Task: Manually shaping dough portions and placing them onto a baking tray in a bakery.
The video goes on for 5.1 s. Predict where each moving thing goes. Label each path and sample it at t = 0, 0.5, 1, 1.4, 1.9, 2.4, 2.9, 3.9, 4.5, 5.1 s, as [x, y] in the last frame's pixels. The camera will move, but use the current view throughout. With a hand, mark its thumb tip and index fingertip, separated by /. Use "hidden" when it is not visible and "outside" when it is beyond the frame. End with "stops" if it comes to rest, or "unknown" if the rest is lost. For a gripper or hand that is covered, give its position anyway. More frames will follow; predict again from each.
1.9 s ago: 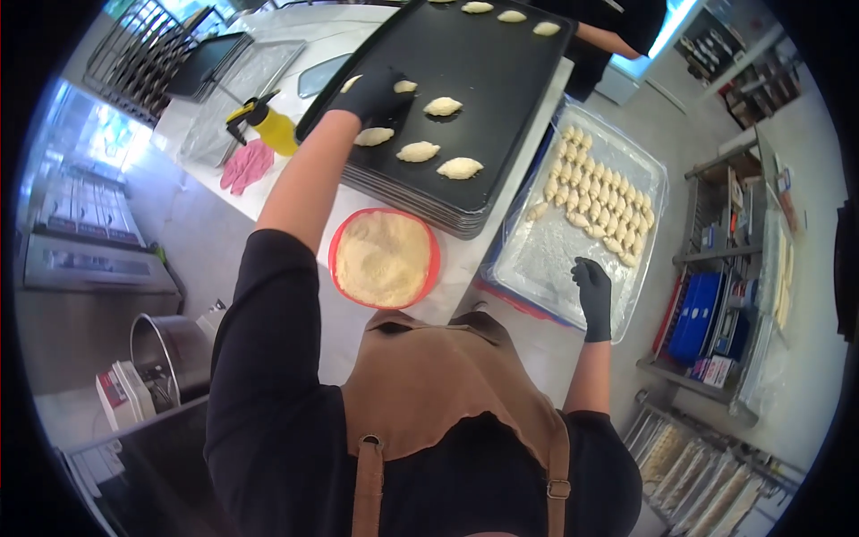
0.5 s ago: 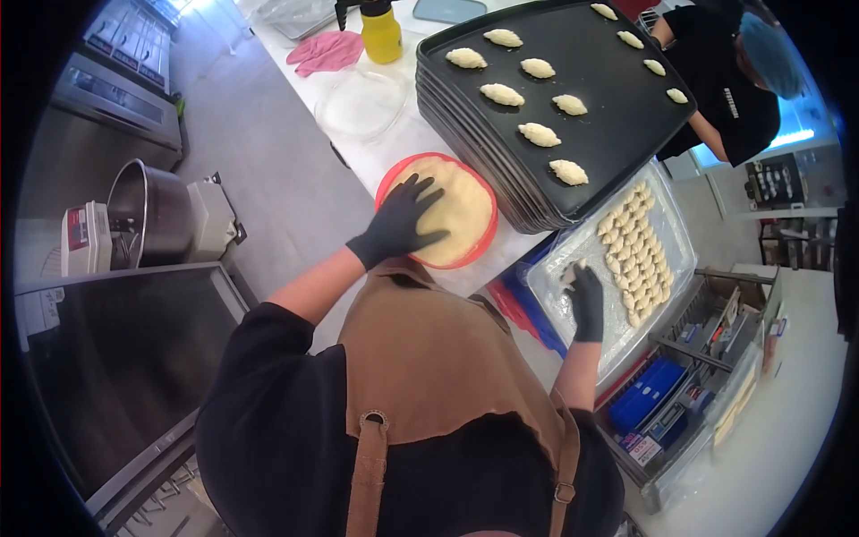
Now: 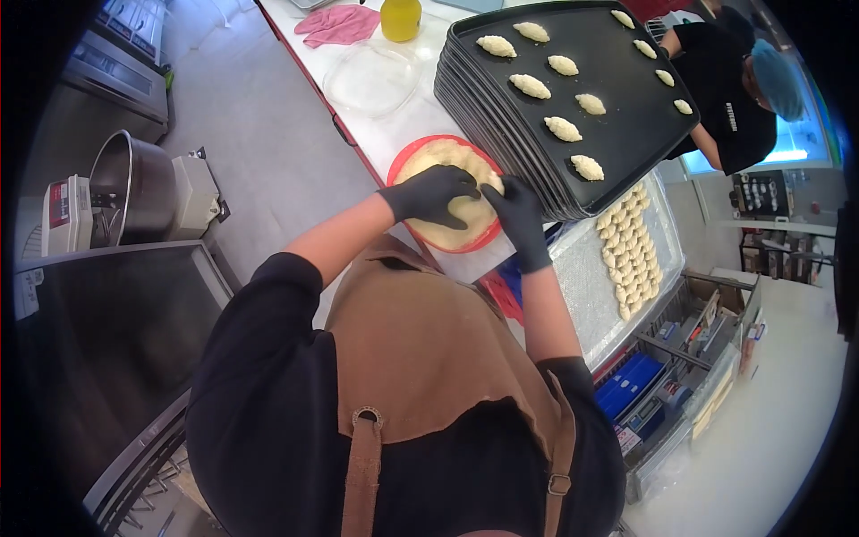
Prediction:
rolled croissant dough piece: [494, 184] [450, 195] [454, 193] [466, 198] [503, 174] [612, 142] stops
rolled croissant dough piece: hidden hidden hidden hidden hidden hidden hidden [620, 309] [606, 302] [490, 186]
left hand: [459, 222]/[473, 194] [427, 168]/[439, 160] [426, 184]/[441, 167] [440, 203]/[455, 170] [451, 212]/[458, 177] [447, 209]/[455, 182] [444, 207]/[451, 181] [435, 214]/[446, 175] [458, 213]/[476, 171] [450, 204]/[465, 190]
right hand: [484, 191]/[491, 184] [454, 209]/[459, 193] [454, 198]/[461, 185] [476, 188]/[465, 190] [517, 174]/[513, 164] [619, 138]/[619, 140] [612, 153]/[621, 129] [622, 312]/[628, 309] [600, 306]/[600, 297] [480, 200]/[489, 189]

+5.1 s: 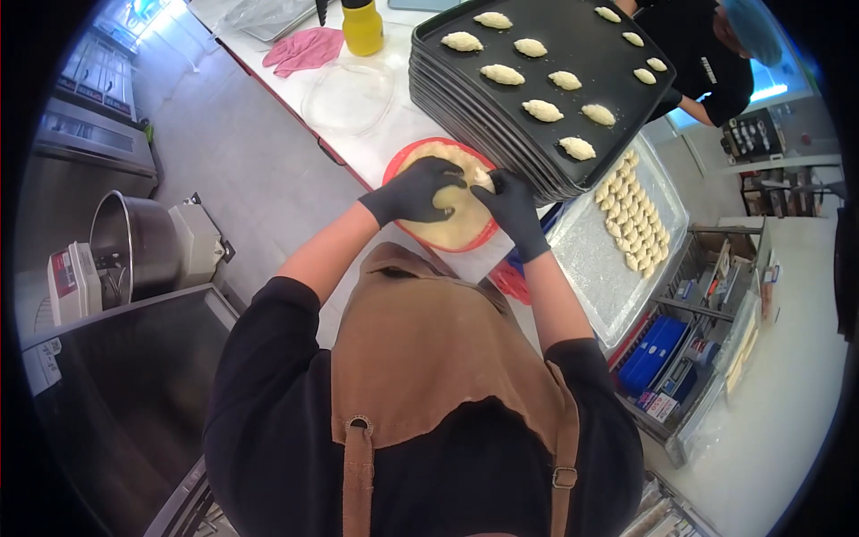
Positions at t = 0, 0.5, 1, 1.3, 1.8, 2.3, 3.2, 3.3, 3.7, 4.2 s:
rolled croissant dough piece: [482, 179] [458, 184] [459, 183] [468, 191] [453, 193] [442, 199] [528, 11] [525, 11] [522, 4] [522, 4]
left hand: [446, 203]/[458, 187] [415, 164]/[425, 153] [426, 180]/[441, 171] [442, 198]/[460, 162] [453, 209]/[454, 188] [442, 213]/[438, 191] [450, 229]/[447, 191] [450, 228]/[447, 191] [446, 225]/[443, 191] [421, 199]/[429, 173]
right hand: [474, 194]/[481, 182] [454, 192]/[458, 180] [456, 190]/[464, 180] [478, 180]/[468, 183] [468, 182]/[464, 179] [457, 199]/[461, 176] [536, 4]/[531, 6] [533, 2]/[529, 4] [553, 7]/[549, 9] [604, 246]/[611, 238]

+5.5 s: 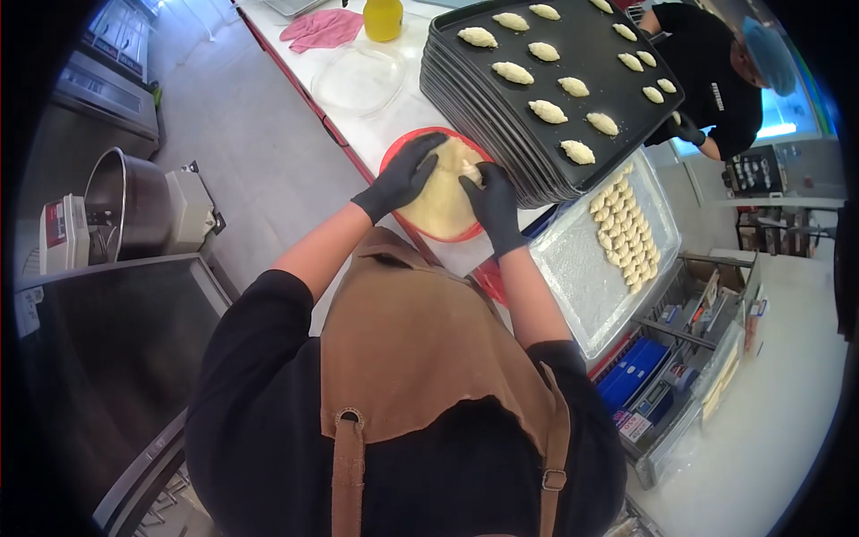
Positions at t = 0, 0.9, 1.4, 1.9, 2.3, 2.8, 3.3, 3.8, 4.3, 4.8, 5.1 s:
rolled croissant dough piece: [470, 172] [451, 165] [454, 177] [431, 181] [440, 182] [487, 148] [570, 38] stops
rolled croissant dough piece: hidden hidden hidden hidden hidden hidden hidden hidden [608, 256] [601, 259] [500, 212]
left hand: [440, 168]/[448, 152] [418, 172]/[430, 153] [439, 192]/[447, 161] [436, 196]/[433, 175] [441, 195]/[442, 175] [426, 192]/[439, 163] [430, 197]/[439, 175] [424, 191]/[435, 169] [421, 185]/[431, 166] [455, 212]/[466, 163] [453, 204]/[468, 175]
right hand: [463, 185]/[474, 172] [454, 166]/[460, 160] [469, 168]/[460, 172] [443, 195]/[456, 164] [458, 178]/[451, 175] [503, 149]/[498, 139] [580, 39]/[574, 41] [669, 150]/[661, 157] [600, 263]/[609, 251] [593, 264]/[593, 260] [498, 224]/[500, 211]

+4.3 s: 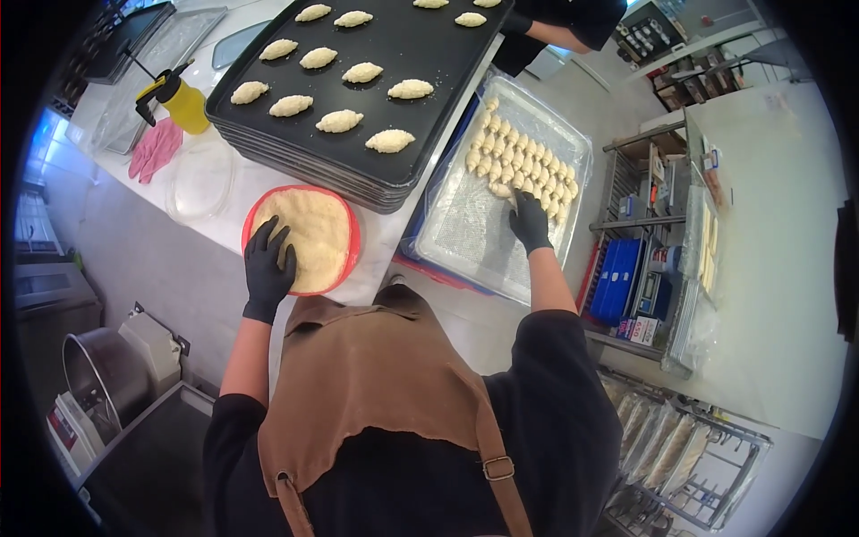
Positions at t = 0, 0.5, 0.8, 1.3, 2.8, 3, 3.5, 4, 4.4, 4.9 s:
rolled croissant dough piece: [517, 199] [502, 213] [347, 246] [301, 242] [295, 238] [293, 242] [278, 256] [279, 260] [262, 212] [385, 30]
left hand: [287, 249]/[285, 228] [331, 253]/[314, 205] [325, 247]/[324, 213] [258, 235]/[259, 212] [291, 250]/[285, 214] [308, 256]/[298, 220] [302, 259]/[293, 237] [305, 264]/[293, 235] [310, 255]/[293, 222] [310, 259]/[296, 230]
right hand: [512, 210]/[515, 194] [499, 220]/[499, 214] [363, 250]/[362, 234] [315, 246]/[311, 225] [313, 213]/[309, 221] [314, 214]/[308, 223] [296, 269]/[287, 230] [307, 237]/[306, 228] [299, 186]/[294, 179] [405, 24]/[404, 26]

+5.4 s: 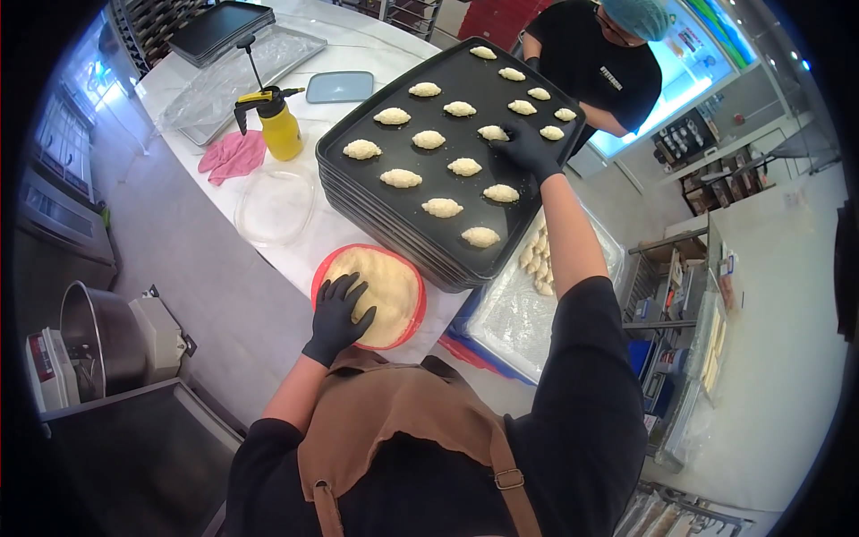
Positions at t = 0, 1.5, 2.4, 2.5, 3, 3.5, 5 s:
rolled croissant dough piece: hidden [524, 317] [379, 306] [376, 298] [375, 303] [375, 297] [524, 158]
right hand: [492, 145]/[498, 128] [522, 306]/[515, 306] [381, 312]/[379, 295] [381, 306]/[381, 291] [377, 307]/[375, 291] [386, 283]/[376, 291] [529, 151]/[531, 154]

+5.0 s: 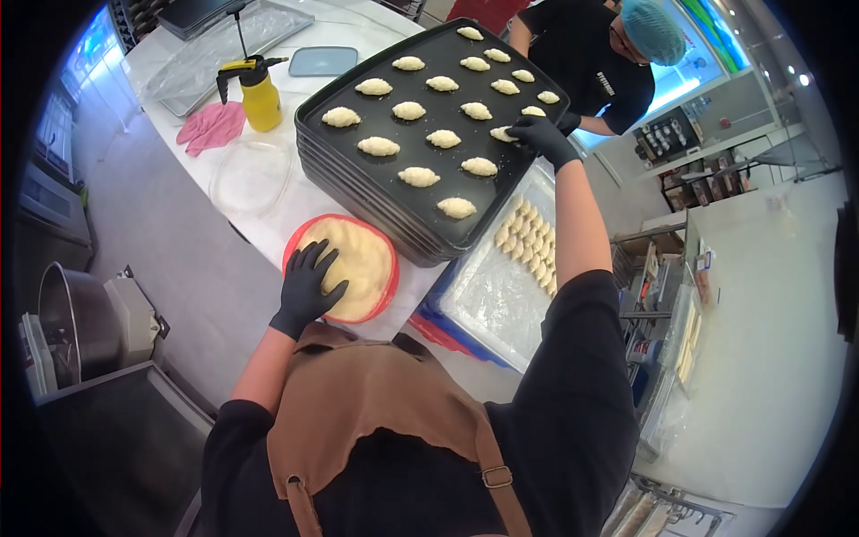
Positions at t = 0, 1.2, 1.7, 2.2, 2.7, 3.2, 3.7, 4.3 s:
glass proofing cabinet door: [134, 450] [134, 450] [134, 450] [134, 450] hidden hidden hidden [44, 282]
left hand: [344, 284]/[337, 251] [348, 251]/[347, 242] [324, 245]/[303, 222] [179, 377]/[172, 375] [176, 509]/[186, 513] [196, 460]/[190, 467] [244, 435]/[246, 433] [208, 438]/[215, 439]
right hand: [509, 127]/[512, 130] [378, 259]/[375, 245] [329, 253]/[318, 230] [281, 338]/[267, 320] [250, 395]/[250, 392] [209, 380]/[211, 379] [114, 231]/[115, 235] [116, 177]/[118, 185]

